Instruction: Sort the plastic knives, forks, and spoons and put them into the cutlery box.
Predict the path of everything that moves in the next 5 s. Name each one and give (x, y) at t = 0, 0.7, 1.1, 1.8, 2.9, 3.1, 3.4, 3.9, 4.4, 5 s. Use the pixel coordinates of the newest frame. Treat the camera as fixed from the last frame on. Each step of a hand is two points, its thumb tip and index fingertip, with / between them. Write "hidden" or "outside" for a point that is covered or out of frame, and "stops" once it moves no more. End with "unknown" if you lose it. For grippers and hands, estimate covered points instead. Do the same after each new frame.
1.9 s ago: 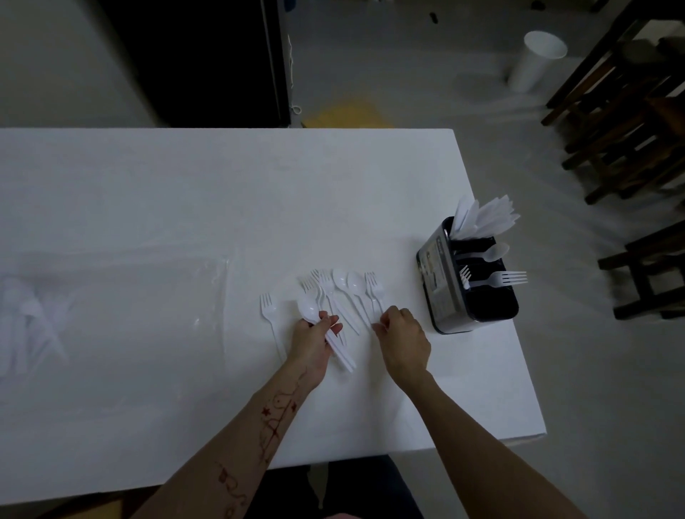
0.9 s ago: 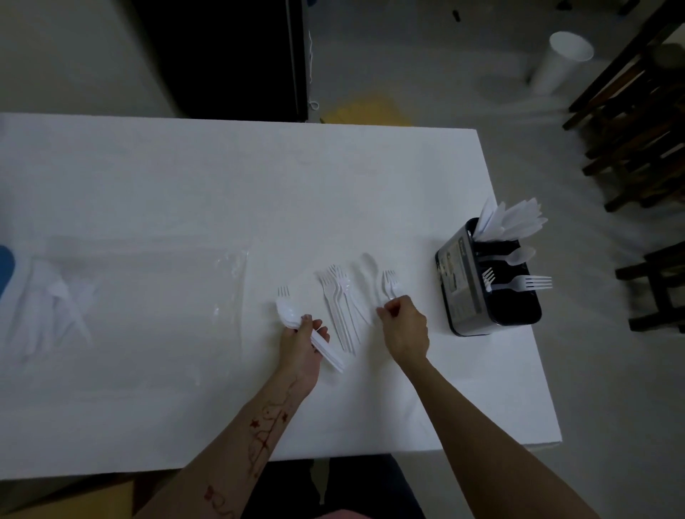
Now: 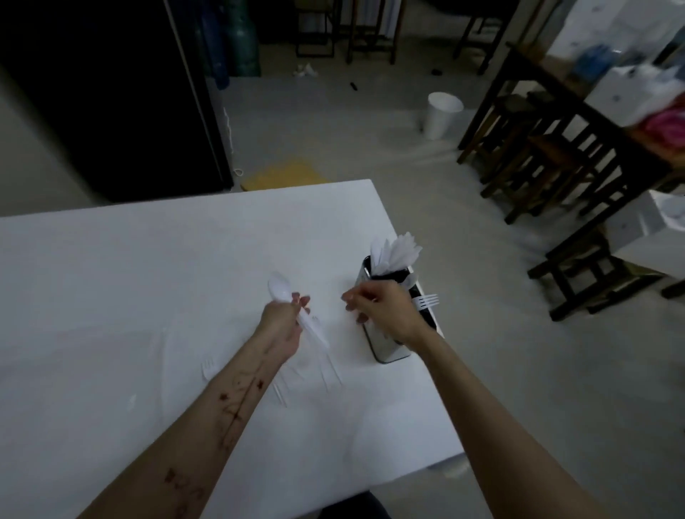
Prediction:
bunch of white plastic spoons: (296, 308) (382, 273) (383, 285) stops
bunch of white plastic forks: (317, 337) (317, 337) (317, 337) (316, 340) (255, 383) (208, 401) (181, 421) (207, 409) (220, 403) (225, 396)
left hand: (300, 299)/(303, 293) (384, 265)/(381, 259) (378, 292)/(373, 262) (263, 368)/(272, 356) (244, 365)/(252, 369) (204, 392)/(210, 384) (177, 412)/(188, 410) (200, 397)/(209, 394) (215, 391)/(227, 388) (222, 383)/(230, 384)
right hand: (350, 296)/(347, 303) (422, 268)/(406, 257) (417, 269)/(408, 251) (326, 366)/(339, 362) (270, 393)/(271, 399) (245, 398)/(256, 403) (215, 416)/(235, 404) (226, 406)/(243, 406) (284, 373)/(288, 378) (274, 382)/(288, 376)

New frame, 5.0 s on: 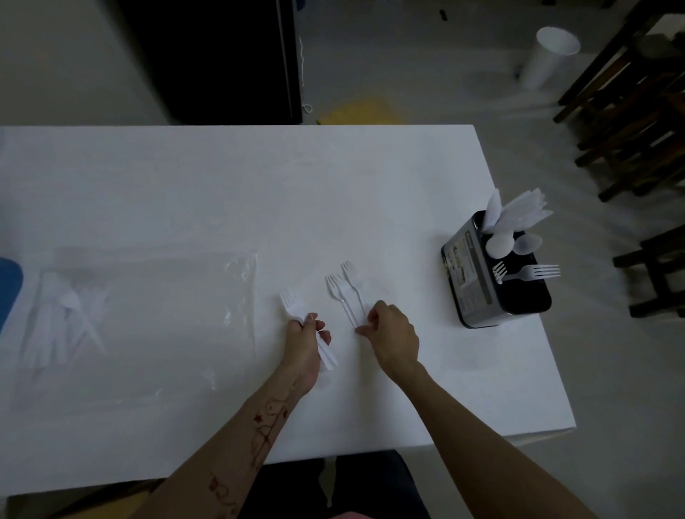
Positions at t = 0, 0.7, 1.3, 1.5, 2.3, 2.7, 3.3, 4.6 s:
bunch of white plastic forks: (309, 329) (315, 325) (313, 325) (308, 328) (316, 326) (316, 328) (338, 312) (536, 224)
white plastic fork: (346, 299) (339, 299) (328, 319) hidden hidden hidden hidden hidden
white plastic fork: (355, 287) (355, 287) (355, 287) (355, 287) (325, 322) hidden hidden hidden
white plastic fork: (358, 288) (358, 288) (358, 288) (358, 288) (358, 288) (359, 288) (347, 311) hidden
left hand: (312, 316)/(320, 318) (319, 314)/(323, 311) (314, 305)/(329, 313) (316, 313)/(319, 312) (324, 310)/(329, 313) (326, 317)/(326, 315) (350, 302)/(350, 300) (558, 238)/(550, 221)
right hand: (359, 325)/(372, 321) (341, 327)/(348, 326) (341, 328)/(338, 335) (343, 321)/(356, 322) (344, 335)/(343, 337) (377, 315)/(387, 311) (361, 341)/(364, 342) (570, 216)/(575, 191)

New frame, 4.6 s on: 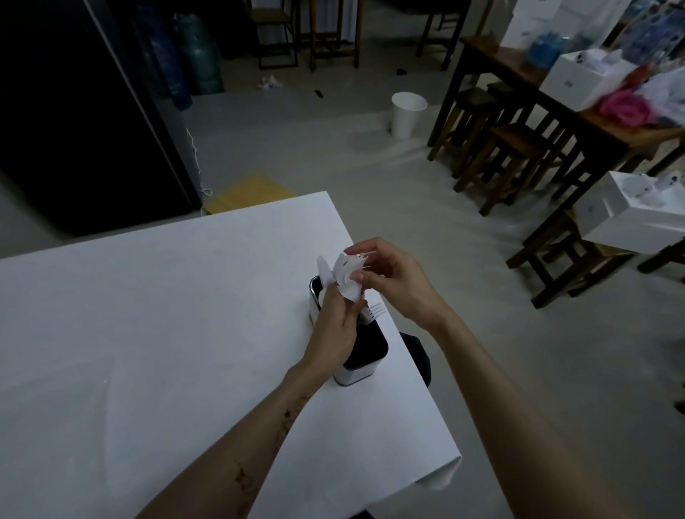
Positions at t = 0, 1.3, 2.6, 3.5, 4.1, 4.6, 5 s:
clear plastic bag: (51, 439) (51, 439) outside (78, 471) (51, 464) (43, 471) (87, 468)
bunch of white plastic forks: (349, 282) (355, 321) (370, 319) stops
pile of mixed white plastic cutlery: outside outside outside (73, 471) (89, 446) (111, 435) (150, 416)
left hand: (360, 295)/(357, 279) (344, 330)/(342, 322) outside/(49, 492) (8, 461)/(4, 462) outside outside (6, 440)/outside
right hand: (356, 276)/(350, 256) (364, 334)/(348, 305) (97, 459)/(94, 475) (238, 391)/(242, 389) (234, 407)/(233, 405) (229, 411)/(231, 408) (237, 405)/(237, 404)

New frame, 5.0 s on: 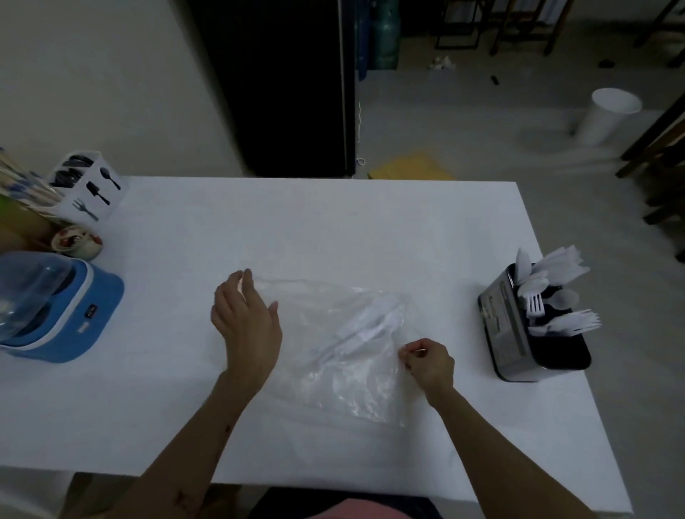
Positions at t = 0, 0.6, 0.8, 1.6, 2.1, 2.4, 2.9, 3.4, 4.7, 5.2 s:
clear plastic bag: (321, 348) (316, 341) (306, 334) (302, 331) (302, 331) (298, 324) (299, 327) (300, 325) (266, 331) (261, 334)
pile of mixed white plastic cutlery: (362, 330) (357, 325) (349, 328) (350, 329) (350, 329) (350, 329) (357, 335) (359, 334) (387, 342) (389, 341)
left hand: (270, 305)/(250, 279) (359, 375)/(330, 327) (347, 370)/(325, 334) (370, 354)/(366, 354) (342, 335)/(346, 337) (311, 305)/(318, 307) (333, 325)/(336, 339) (337, 334)/(339, 341) (299, 340)/(294, 323) (301, 343)/(297, 330)
right hand: (402, 353)/(404, 352) (406, 346)/(408, 351) (389, 352)/(395, 356) (383, 350)/(380, 347) (390, 367)/(383, 355) (405, 373)/(390, 361) (383, 376)/(373, 331) (375, 385)/(372, 338) (434, 360)/(422, 321) (335, 382)/(334, 354)

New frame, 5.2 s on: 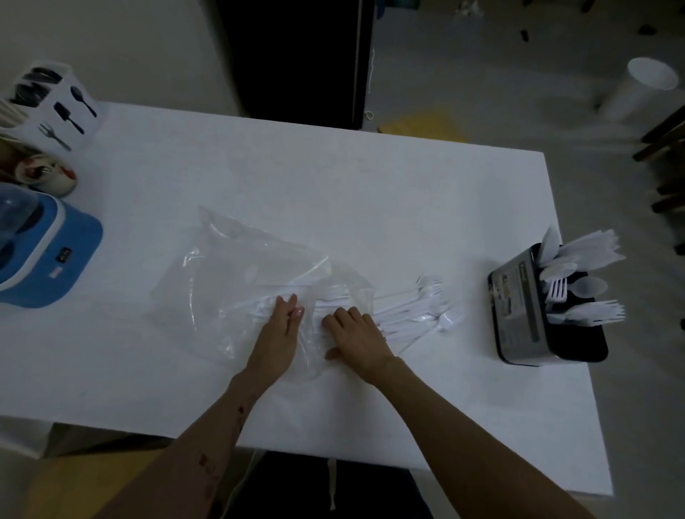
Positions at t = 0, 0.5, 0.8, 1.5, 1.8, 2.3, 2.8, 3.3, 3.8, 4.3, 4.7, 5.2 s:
pile of mixed white plastic cutlery: (396, 316) (402, 316) (404, 315) (398, 311) (401, 314) (413, 313) (413, 313) (419, 311) (404, 316) (432, 315) stops
left hand: (299, 309)/(294, 294) (302, 311)/(297, 296) (306, 313)/(300, 298) (304, 310)/(301, 297) (303, 311)/(302, 301) (301, 305)/(300, 294) (296, 302)/(298, 304) (299, 302)/(300, 301) (293, 298)/(291, 309) stops
right hand: (331, 351)/(332, 322) (363, 350)/(358, 336) (357, 352)/(354, 333) (400, 327)/(391, 315) (447, 327)/(423, 310) (331, 337)/(332, 293) (329, 336)/(329, 310) (360, 324)/(348, 318) (439, 322)/(421, 309) (325, 339)/(326, 296) (332, 343)/(327, 319) (367, 322)/(355, 316)

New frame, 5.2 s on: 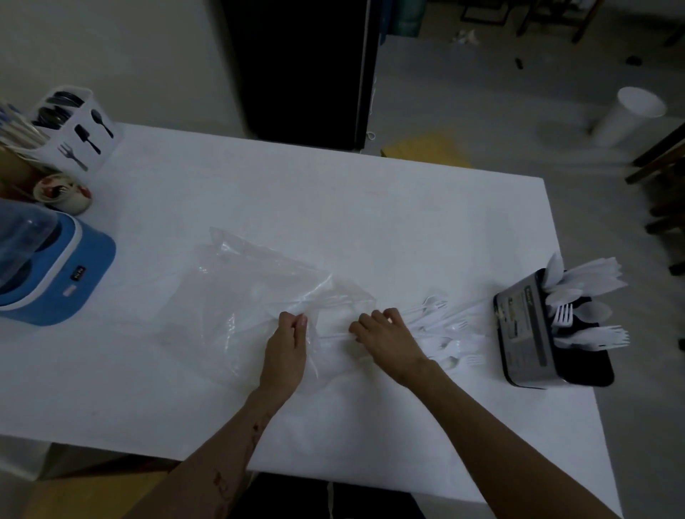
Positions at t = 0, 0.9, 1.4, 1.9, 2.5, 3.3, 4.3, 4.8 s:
clear plastic bag: (262, 312) (292, 329) (284, 314) (264, 319) (260, 313) (260, 309) (200, 282) (220, 287)
pile of mixed white plastic cutlery: (439, 334) (439, 334) (439, 334) (439, 334) (439, 334) (423, 339) (411, 342) (421, 336)
left hand: (302, 317)/(300, 327) (214, 279)/(218, 278) (206, 241)/(195, 237) (369, 352)/(326, 304) (321, 334)/(317, 308) (298, 347)/(303, 312) (287, 315)/(262, 283) (401, 343)/(407, 315)
right hand: (375, 343)/(364, 337) (359, 338)/(372, 327) (371, 342)/(376, 334) (368, 321)/(351, 312) (359, 340)/(355, 323) (398, 337)/(391, 323) (440, 323)/(433, 305) (425, 347)/(438, 331)

